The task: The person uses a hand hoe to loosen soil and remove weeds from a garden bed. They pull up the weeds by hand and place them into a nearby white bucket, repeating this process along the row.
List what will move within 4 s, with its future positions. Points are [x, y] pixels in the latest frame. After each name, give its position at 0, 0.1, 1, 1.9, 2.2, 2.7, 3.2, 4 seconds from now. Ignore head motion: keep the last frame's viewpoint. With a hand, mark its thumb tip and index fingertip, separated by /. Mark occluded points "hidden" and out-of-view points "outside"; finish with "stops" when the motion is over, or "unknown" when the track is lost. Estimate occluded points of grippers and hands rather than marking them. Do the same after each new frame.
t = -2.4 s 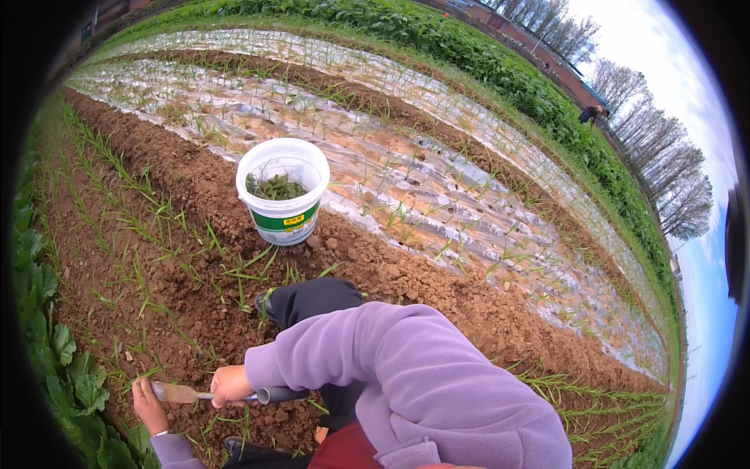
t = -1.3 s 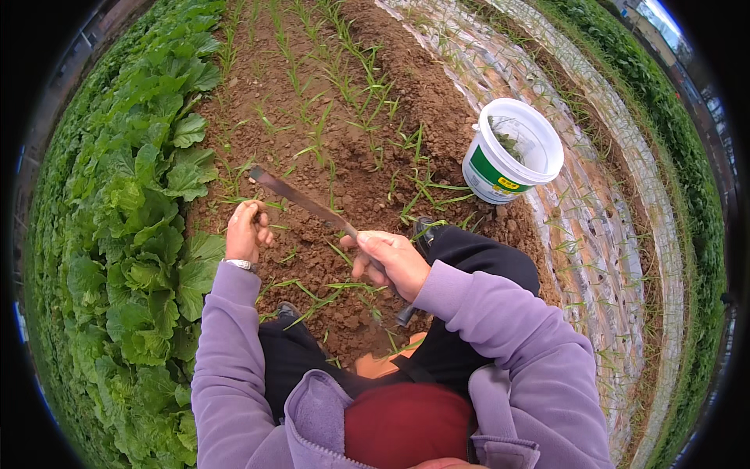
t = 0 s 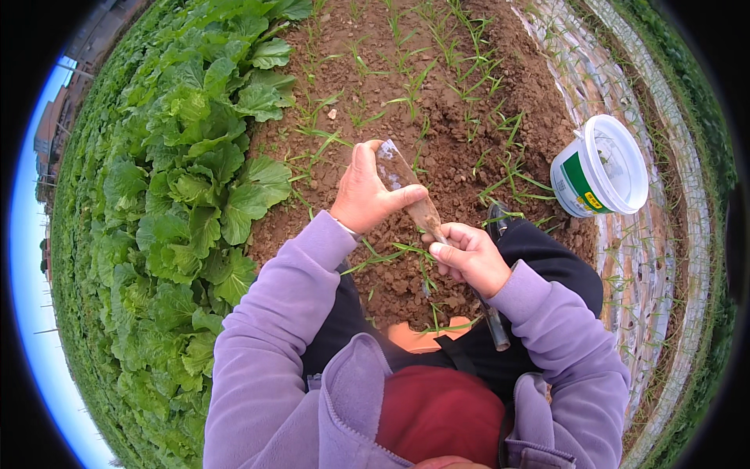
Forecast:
left hand: [424, 195]/[377, 144] [423, 190]/[378, 145] [399, 156]/[380, 147] [397, 175]/[378, 139] [409, 184]/[384, 152] [346, 131]/[357, 137] [400, 171]/[378, 146] [438, 210]/[428, 201]
right hand: [432, 249]/[428, 243] [434, 251]/[425, 243] [432, 249]/[425, 246] [432, 248]/[425, 243] [433, 252]/[426, 244] [432, 251]/[424, 244] [436, 244]/[428, 238] [434, 237]/[428, 221]

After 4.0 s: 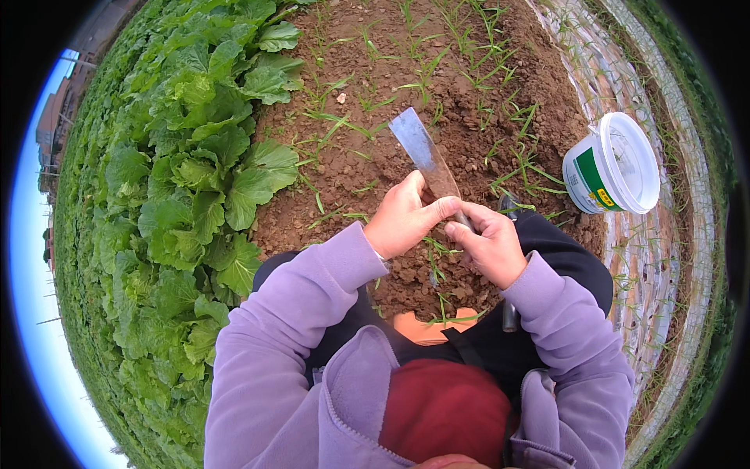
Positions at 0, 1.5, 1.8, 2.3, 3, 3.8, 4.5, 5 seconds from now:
metal hand hoe: [457, 213] [418, 205] [418, 207] [421, 207] [419, 209] stops
left hand: [454, 199]/[443, 190] [291, 188]/[290, 181] [279, 156]/[272, 146] [242, 198]/[241, 181] [242, 215]/[241, 205] [237, 189]/[236, 191] [241, 205]/[243, 203] [240, 203]/[240, 205]
right hand: [449, 227]/[443, 210] [463, 214]/[475, 232] [453, 210]/[467, 227] [459, 210]/[470, 225] [456, 210]/[468, 225] [451, 210]/[464, 225] stops

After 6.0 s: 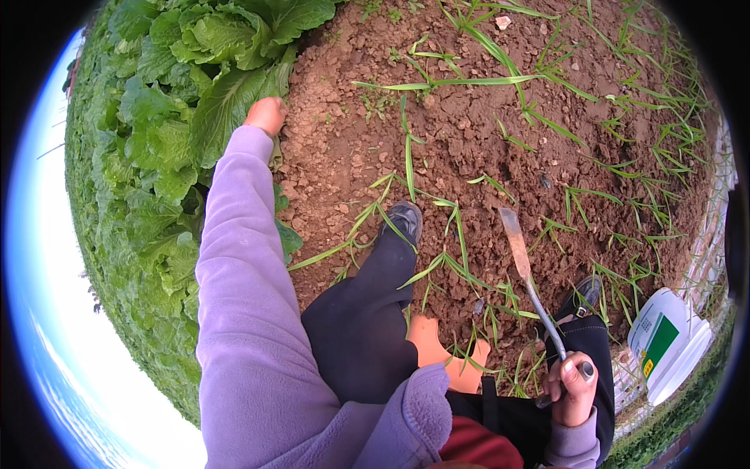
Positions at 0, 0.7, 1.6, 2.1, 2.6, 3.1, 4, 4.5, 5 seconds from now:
left hand: [285, 113]/[284, 109] [282, 113]/[278, 110] [321, 86]/[310, 95] [323, 77]/[317, 79] [330, 98]/[337, 89] [343, 108]/[341, 108] [374, 98]/[370, 95] [382, 94]/[377, 98] [379, 94]/[371, 97]

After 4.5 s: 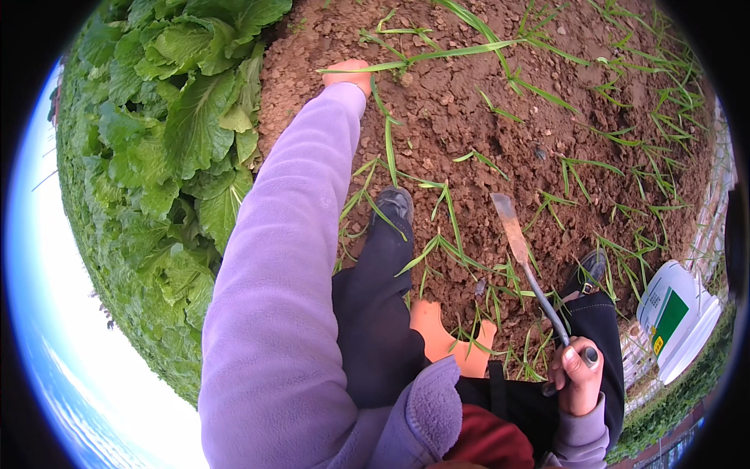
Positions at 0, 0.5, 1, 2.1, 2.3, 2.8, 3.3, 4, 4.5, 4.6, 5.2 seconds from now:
metal hand hoe: [537, 287] [538, 287] [536, 288] [431, 147] [427, 146] [411, 142] [429, 148] [410, 127] [410, 120] [410, 120] [416, 148]
small bunch of green weeds: hidden hidden [342, 83] hidden hidden hidden [313, 83] hidden hidden hidden [262, 111]
left hand: [358, 77]/[354, 82] [356, 78]/[348, 82] [345, 86]/[344, 83] [347, 94]/[340, 93] [345, 93]/[340, 92] [343, 91]/[340, 90] [319, 68]/[320, 71] [338, 68]/[338, 65] [333, 67]/[326, 58] [330, 62]/[320, 53] [262, 99]/[268, 95]

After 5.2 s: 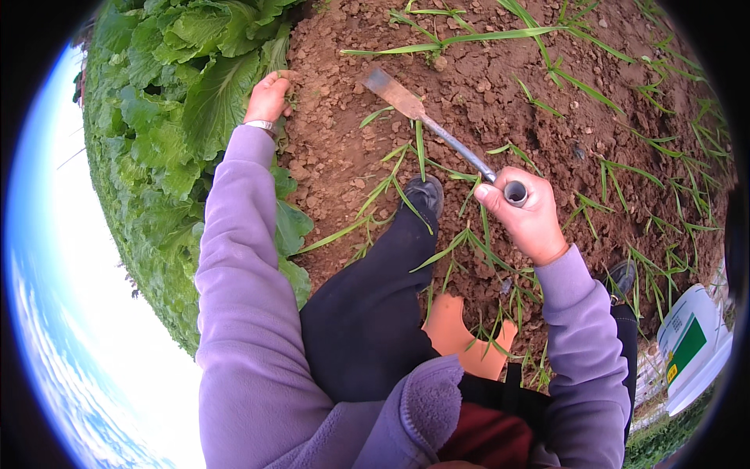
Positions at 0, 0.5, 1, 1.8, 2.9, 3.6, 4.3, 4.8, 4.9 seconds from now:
metal hand hoe: [446, 137] [439, 156] [446, 84] [463, 99] [401, 46] [462, 130] [564, 278] [559, 287] [554, 287]
small bunch of green weeds: [288, 91] hidden hidden [369, 18] hidden [334, 26] hidden hidden hidden
left hand: [288, 80]/[294, 76] [340, 122]/[327, 111] [394, 19]/[393, 10] [371, 25]/[365, 13] [331, 5]/[313, 7] [343, 18]/[346, 14] [436, 54]/[427, 62] [452, 67]/[432, 56] [448, 66]/[433, 57]
right hand: [476, 193]/[499, 208] [465, 211]/[490, 219] [457, 117]/[473, 137] [472, 152]/[495, 163] [408, 79]/[435, 91] [485, 188]/[507, 206] [571, 376]/[582, 393] [564, 383]/[580, 396] [562, 383]/[578, 396]

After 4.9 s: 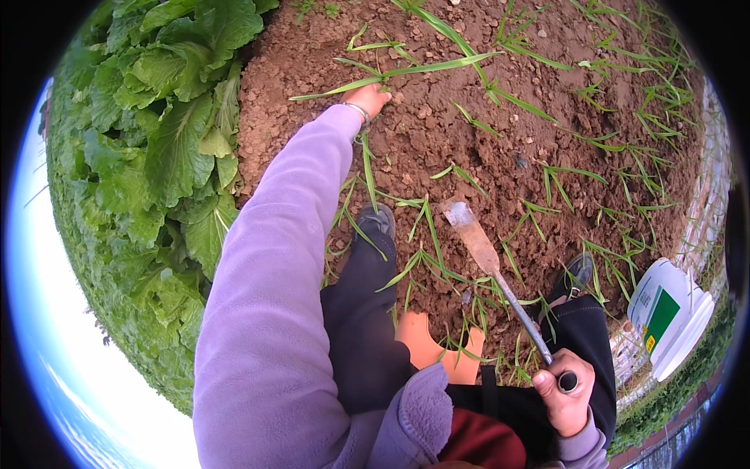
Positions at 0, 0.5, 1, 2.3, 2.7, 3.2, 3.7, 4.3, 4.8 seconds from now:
metal hand hoe: [507, 293] [510, 293] [508, 291] [415, 141] [397, 141] [393, 143] [389, 145] [383, 177] [373, 201]
small bunch of green weeds: hidden [325, 90] [341, 106] [298, 199] [299, 195] [301, 192] [301, 195] [290, 191] [284, 184]
left hand: [390, 94]/[376, 86] [332, 68]/[336, 79] [336, 109]/[343, 100] [310, 202]/[319, 196] [312, 198]/[321, 194] [310, 197]/[319, 192] [310, 199]/[319, 193] [300, 193]/[308, 186] [294, 186]/[303, 179]
right hand: [530, 377]/[550, 385] [532, 375]/[550, 385] [530, 373]/[549, 382] [442, 191]/[466, 203] [443, 152]/[455, 171] [425, 165]/[443, 180] [426, 186]/[451, 185] [411, 211]/[440, 217] [403, 211]/[419, 221]

